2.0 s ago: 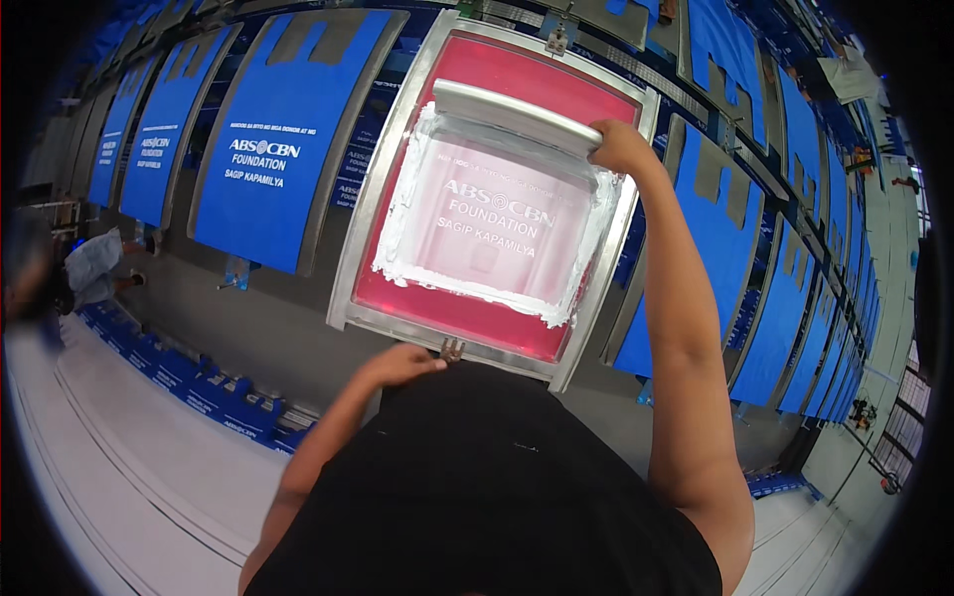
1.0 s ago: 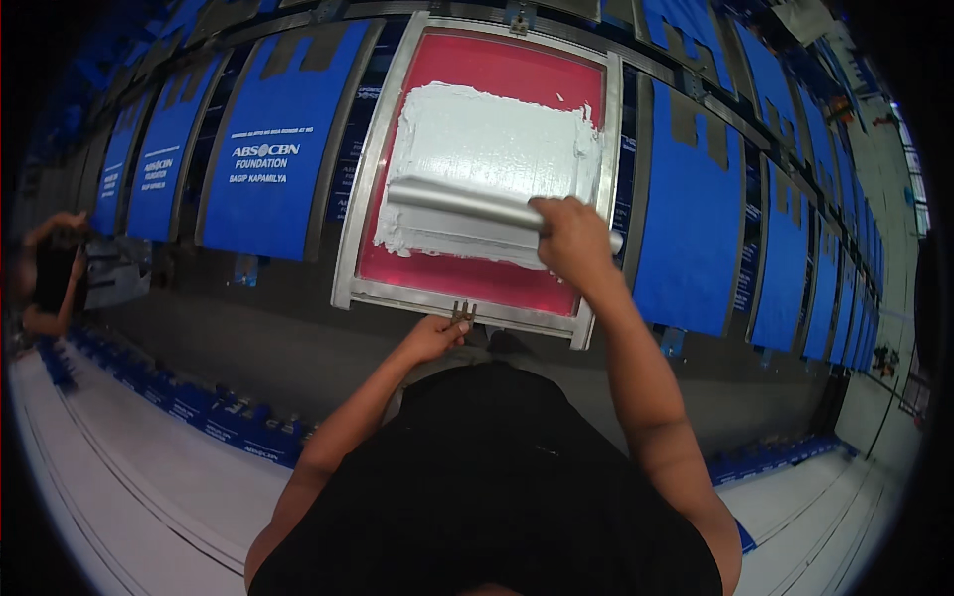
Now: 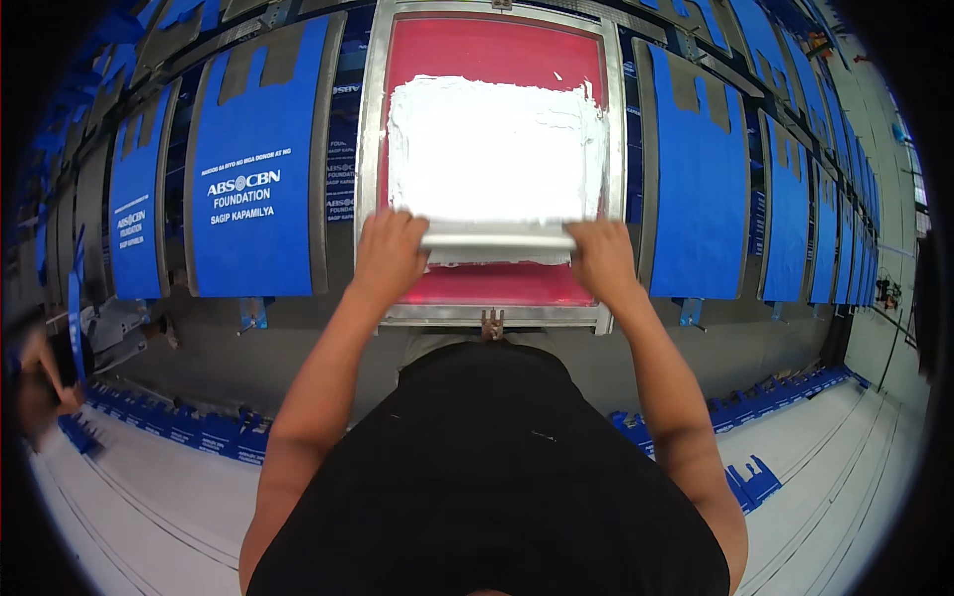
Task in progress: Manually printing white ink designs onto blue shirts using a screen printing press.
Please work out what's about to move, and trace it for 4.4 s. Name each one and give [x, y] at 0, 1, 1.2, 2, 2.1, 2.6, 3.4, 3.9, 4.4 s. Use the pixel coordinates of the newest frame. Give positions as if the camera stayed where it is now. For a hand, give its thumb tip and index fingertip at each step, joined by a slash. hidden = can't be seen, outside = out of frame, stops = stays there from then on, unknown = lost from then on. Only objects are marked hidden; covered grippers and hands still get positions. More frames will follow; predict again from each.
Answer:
metal-handled squeegee: [496, 237] [499, 256] [496, 224] [500, 112] [502, 95] [484, 79] [494, 263] [500, 202] [519, 211]
left hand: [419, 255]/[424, 228] [411, 267]/[419, 245] [420, 238]/[428, 209] [439, 119]/[430, 105] [443, 108]/[428, 90] [493, 340]/[484, 353] [490, 324]/[482, 339] [361, 237]/[342, 234] [380, 238]/[372, 226]
right hand: [585, 250]/[572, 232] [589, 262]/[567, 238] [577, 239]/[564, 219] [579, 134]/[566, 119] [582, 112]/[564, 95] [566, 98]/[550, 71] [556, 274]/[548, 251] [580, 217]/[579, 202] [597, 222]/[599, 204]

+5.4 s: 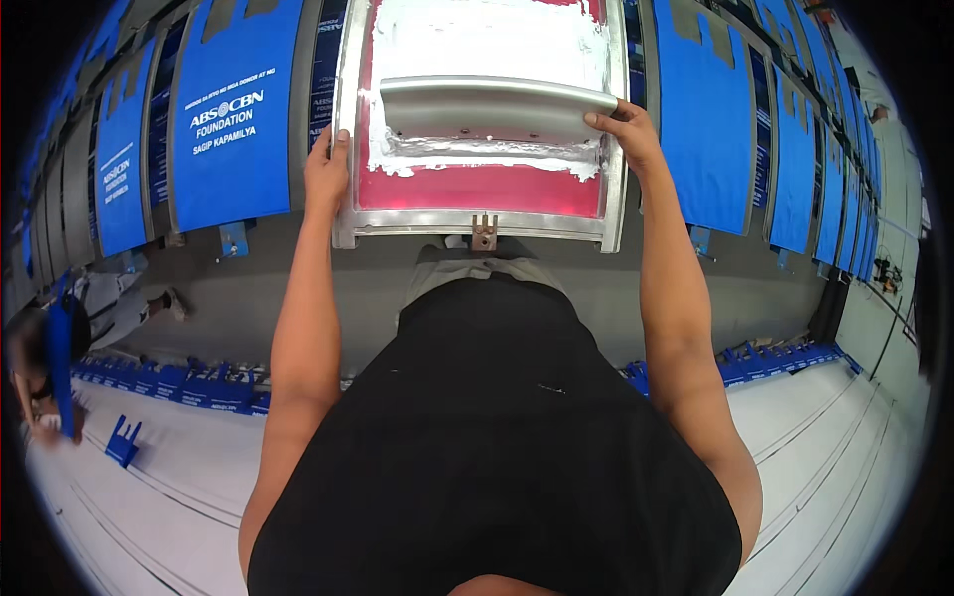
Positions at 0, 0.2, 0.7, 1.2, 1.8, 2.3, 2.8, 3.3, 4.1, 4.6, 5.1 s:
metal-handled squeegee: [498, 104] [498, 109] [494, 112] [501, 114] [495, 178] [491, 138] [492, 180] [485, 116] [492, 148] outside outside
left hand: [345, 132]/[334, 127] [344, 139]/[333, 134] [338, 137]/[329, 131] [417, 117]/[410, 106] [410, 197]/[409, 179] [408, 155]/[415, 134] [409, 197]/[419, 173] [396, 131]/[396, 112] [406, 153]/[417, 138] [410, 25]/outside [489, 249]/[484, 266]
right hand: [586, 119]/[588, 103] [585, 121]/[588, 105] [582, 128]/[583, 112] [602, 146]/[586, 127] [590, 185]/[578, 165] [576, 154]/[565, 134] [579, 189]/[560, 170] [585, 134]/[561, 112] [579, 165]/[564, 143] [592, 1]/outside outside

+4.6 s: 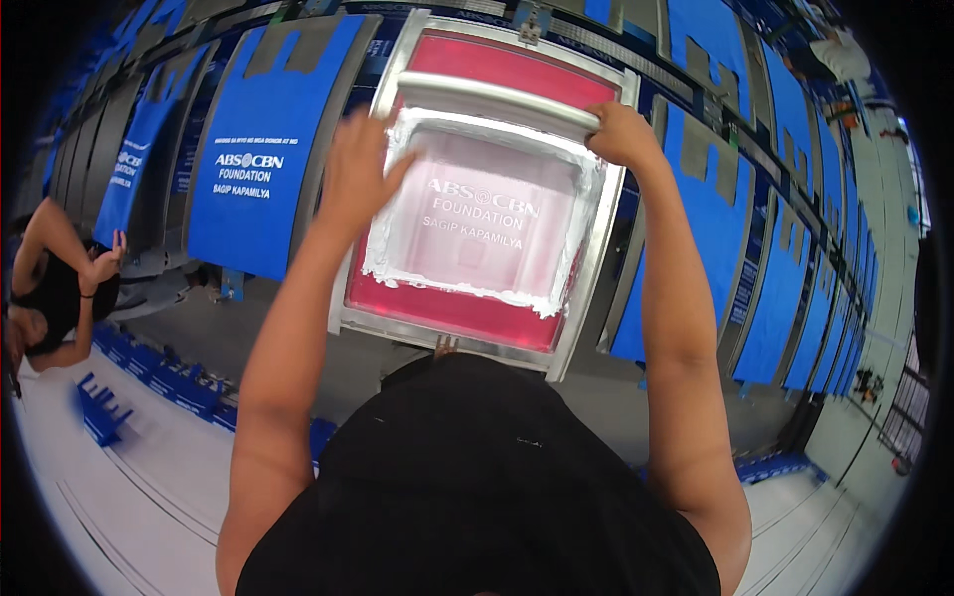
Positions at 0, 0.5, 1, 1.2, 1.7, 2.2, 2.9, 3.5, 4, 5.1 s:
metal-handled squeegee: [499, 101] [493, 108] [462, 313] [457, 288] [468, 229] [504, 241] [509, 226] [503, 268] [511, 195] [515, 174]
metal printing frame with red screen: [486, 194] [481, 193] [486, 197] [473, 191] [468, 194] [501, 201] [505, 201] [488, 215] [501, 204] [501, 204]
left hand: [416, 152]/[392, 115] [452, 365]/[447, 377] [460, 356]/[452, 373] [448, 349]/[435, 366] [332, 236]/[317, 228] [371, 235]/[369, 222] [375, 218]/[373, 205] [401, 251]/[380, 217] [436, 180]/[443, 168] [455, 169]/[455, 152]
right hand: [602, 139]/[583, 119] [546, 128]/[534, 106] [501, 335]/[490, 313] [517, 313]/[513, 288] [550, 260]/[553, 246] [576, 277]/[583, 263] [577, 265]/[586, 249] [575, 303]/[584, 277] [586, 229]/[582, 213] [579, 206]/[576, 187]

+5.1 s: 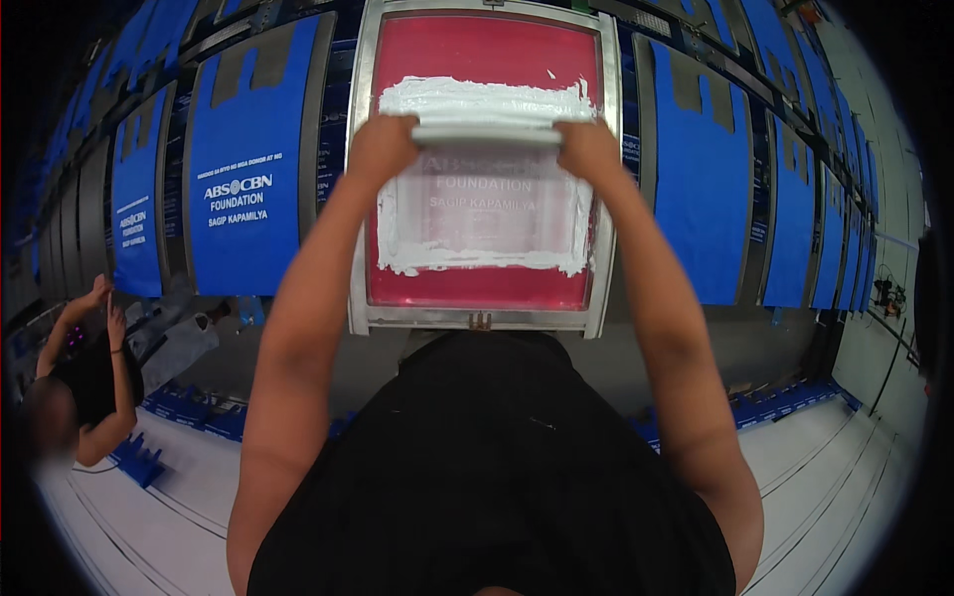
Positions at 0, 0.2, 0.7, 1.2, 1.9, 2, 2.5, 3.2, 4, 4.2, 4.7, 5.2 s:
metal-handled squeegee: [487, 133] [482, 184] [485, 126] [488, 119] [488, 107] [479, 96] [470, 82] [485, 277] [484, 250] [483, 168] [477, 268] [475, 272]
left hand: [419, 145]/[414, 127] [410, 200]/[404, 182] [422, 138]/[408, 123] [428, 131]/[417, 113] [427, 123]/[413, 104] [414, 107]/[396, 80] [484, 336]/[478, 343] [483, 326]/[478, 342] [402, 249]/[408, 239] [395, 169]/[394, 158] [400, 282]/[403, 263] [404, 289]/[410, 270]
right hand: [567, 150]/[557, 130] [575, 203]/[558, 182] [571, 145]/[556, 124] [569, 139]/[558, 122] [571, 121]/[554, 102] [574, 108]/[553, 89] [540, 95]/[522, 73] [526, 287]/[510, 266] [565, 261]/[556, 245] [572, 190]/[563, 170] [564, 275]/[551, 254] [555, 277]/[543, 258]

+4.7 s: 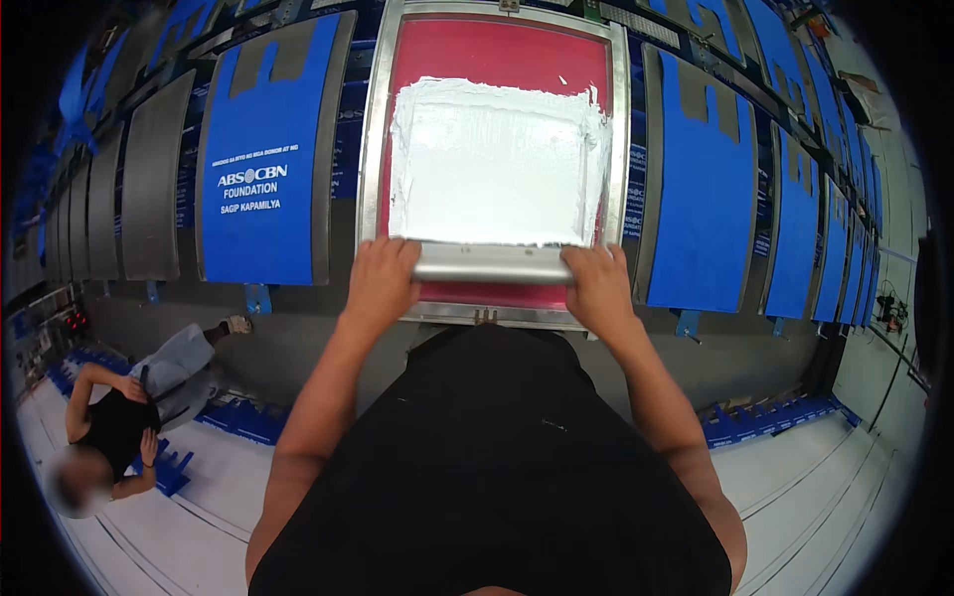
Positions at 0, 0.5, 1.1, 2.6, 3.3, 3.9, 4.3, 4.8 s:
metal-handled squeegee: [490, 265] [489, 270] [494, 279] [485, 83] [499, 279] [504, 219] [529, 218] [697, 250]
metal printing frame with red screen: [498, 167] [498, 167] [498, 167] [486, 164] [497, 167] [512, 168] [524, 178] [686, 213]
left hand: [411, 275]/[416, 255] [415, 283]/[422, 264] [420, 290]/[432, 267] [487, 336]/[476, 345] [494, 328]/[487, 347] [384, 259]/[378, 259] [365, 245]/[355, 231] [593, 247]/[575, 234]
right hand: [579, 278]/[567, 255] [570, 280]/[558, 260] [578, 289]/[560, 270] [579, 96]/[559, 80] [550, 299]/[535, 277] [578, 238]/[580, 223] [608, 235]/[607, 222] [744, 273]/[741, 260]

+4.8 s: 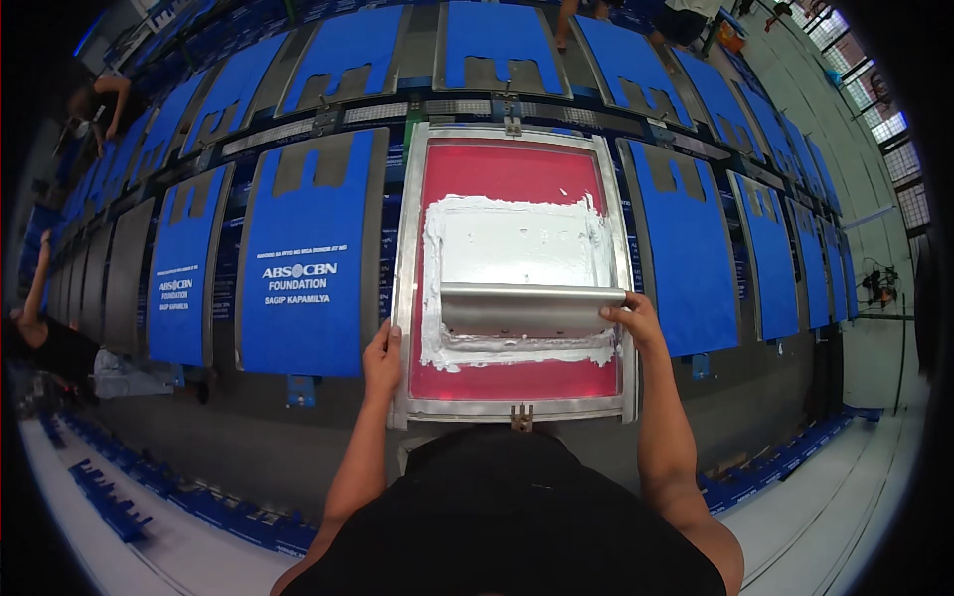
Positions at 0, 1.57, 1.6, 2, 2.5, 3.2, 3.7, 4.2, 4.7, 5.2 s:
metal-handled squeegee: [532, 307] [542, 339] [542, 334] [524, 253] [539, 351] [537, 336] [527, 263] [525, 227] [526, 224] [526, 264]
left hand: [395, 327]/[391, 320] [486, 337]/[478, 322] [485, 340]/[478, 326] [468, 268]/[474, 244] [476, 372]/[478, 353] [467, 350]/[472, 331] [476, 269]/[467, 255] [483, 234]/[471, 220] [480, 233]/[471, 219] [472, 274]/[470, 261]
right hand: [604, 314]/[602, 301] [616, 335]/[605, 323] [615, 336]/[602, 323] [585, 259]/[574, 247] [607, 351]/[600, 345] [609, 330]/[591, 317] [599, 270]/[584, 255] [589, 235]/[575, 223] [588, 232]/[576, 220] [590, 276]/[579, 258]

